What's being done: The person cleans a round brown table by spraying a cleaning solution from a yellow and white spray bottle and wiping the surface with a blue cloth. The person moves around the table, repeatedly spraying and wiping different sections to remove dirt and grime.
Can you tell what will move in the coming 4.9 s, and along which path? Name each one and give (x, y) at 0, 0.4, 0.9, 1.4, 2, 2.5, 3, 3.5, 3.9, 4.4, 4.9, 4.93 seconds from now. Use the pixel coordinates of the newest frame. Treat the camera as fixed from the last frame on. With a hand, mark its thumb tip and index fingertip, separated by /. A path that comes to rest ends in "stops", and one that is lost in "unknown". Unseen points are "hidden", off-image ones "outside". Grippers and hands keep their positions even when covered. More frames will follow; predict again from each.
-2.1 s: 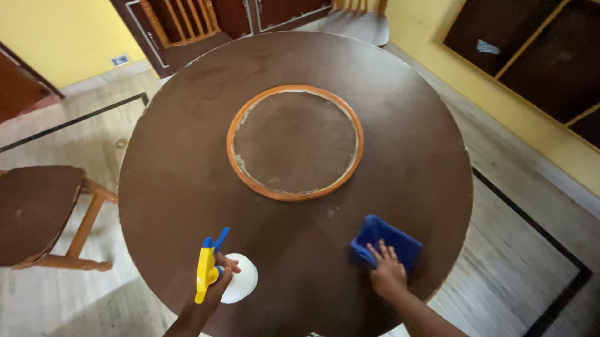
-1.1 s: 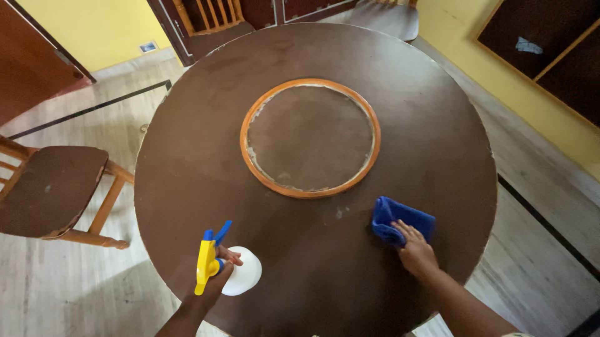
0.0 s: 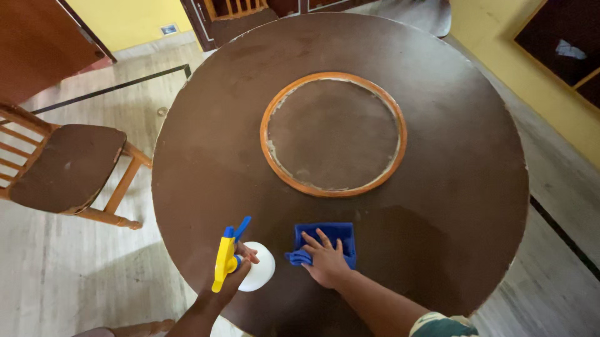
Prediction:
blue cloth: (323, 244) (328, 230) (333, 240) (349, 218) (392, 217) (426, 227) (434, 273) (457, 249) (434, 296) (459, 270) (418, 289) (419, 288)
right hand: (302, 265)/(303, 252) (319, 232)/(322, 222) (324, 257)/(303, 235) (343, 230)/(323, 210) (391, 235)/(369, 208) (418, 251)/(405, 214) (433, 299)/(414, 264) (443, 273)/(430, 255) (416, 307)/(409, 279) (447, 281)/(442, 251) (406, 310)/(395, 276) (409, 310)/(396, 276)

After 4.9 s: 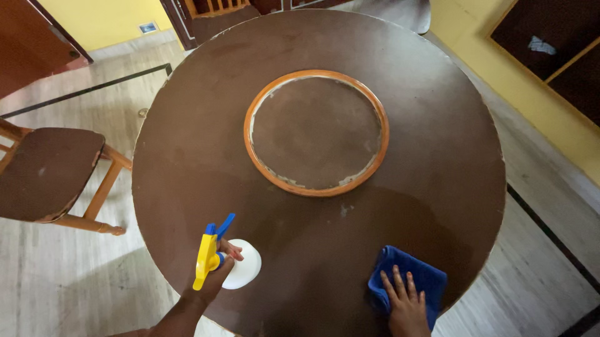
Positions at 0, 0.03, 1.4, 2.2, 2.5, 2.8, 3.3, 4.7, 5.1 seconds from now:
yellow and white spray bottle: (227, 259) (227, 259) (224, 261) (227, 282) (227, 291) (229, 291) (230, 281) (260, 294) (279, 295)
blue cloth: (407, 283) (408, 283) (439, 256) (434, 263) (434, 251) (389, 277) (421, 268) (466, 246) (465, 240)
left hand: (232, 259)/(231, 255) (233, 260)/(231, 255) (228, 258)/(227, 255) (231, 282)/(230, 277) (235, 290)/(232, 285) (233, 292)/(232, 286) (235, 283)/(232, 275) (264, 290)/(266, 286) (282, 288)/(273, 279)
right hand: (396, 305)/(384, 271) (398, 304)/(385, 271) (435, 279)/(419, 248) (439, 291)/(412, 259) (421, 268)/(409, 240) (392, 306)/(364, 278) (418, 294)/(398, 265) (469, 268)/(449, 237) (463, 255)/(445, 228)

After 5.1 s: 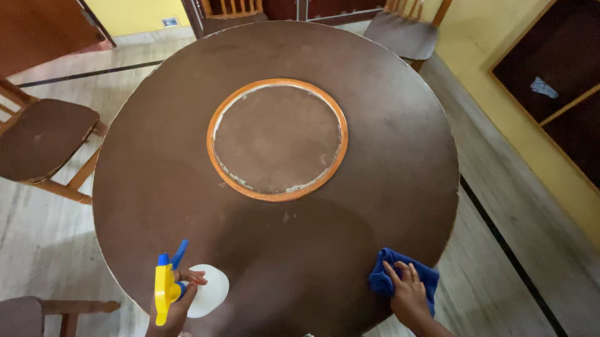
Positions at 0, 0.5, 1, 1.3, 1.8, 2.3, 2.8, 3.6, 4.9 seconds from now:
yellow and white spray bottle: (187, 288) (195, 293) (196, 292) (199, 292) (198, 292) (198, 294) (198, 296) (197, 301) (268, 282)
blue cloth: (404, 278) (389, 241) (346, 204) (306, 219) (327, 201) (379, 190) (425, 221) (376, 283) (421, 255)
left hand: (194, 283)/(186, 272) (202, 291)/(202, 286) (204, 291)/(204, 285) (205, 291)/(207, 286) (205, 294)/(205, 286) (206, 293)/(206, 287) (205, 294)/(206, 290) (202, 297)/(203, 293) (270, 282)/(272, 273)
right hand: (399, 292)/(387, 261) (383, 254)/(370, 226) (340, 221)/(324, 194) (305, 234)/(280, 216) (331, 214)/(303, 202) (379, 206)/(361, 182) (412, 238)/(408, 208) (360, 301)/(361, 264) (417, 273)/(407, 240)

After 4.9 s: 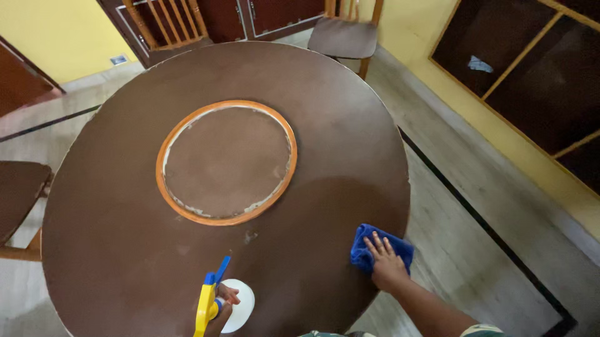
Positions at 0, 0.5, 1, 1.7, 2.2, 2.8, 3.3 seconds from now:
yellow and white spray bottle: (224, 304) (220, 303) (217, 298) (217, 297) (218, 293) (210, 298) (210, 289)
blue cloth: (382, 251) (399, 217) (393, 185) (299, 206) (319, 189) (384, 180) (392, 213)
left hand: (227, 304)/(227, 294) (225, 297)/(226, 286) (223, 294)/(221, 290) (222, 299)/(223, 291) (225, 294)/(226, 284) (218, 298)/(217, 290) (216, 287)/(217, 281)
right hand: (379, 269)/(366, 237) (398, 232)/(385, 204) (391, 201)/(376, 178) (300, 225)/(277, 213) (327, 203)/(302, 198) (380, 195)/(367, 175) (379, 226)/(376, 202)

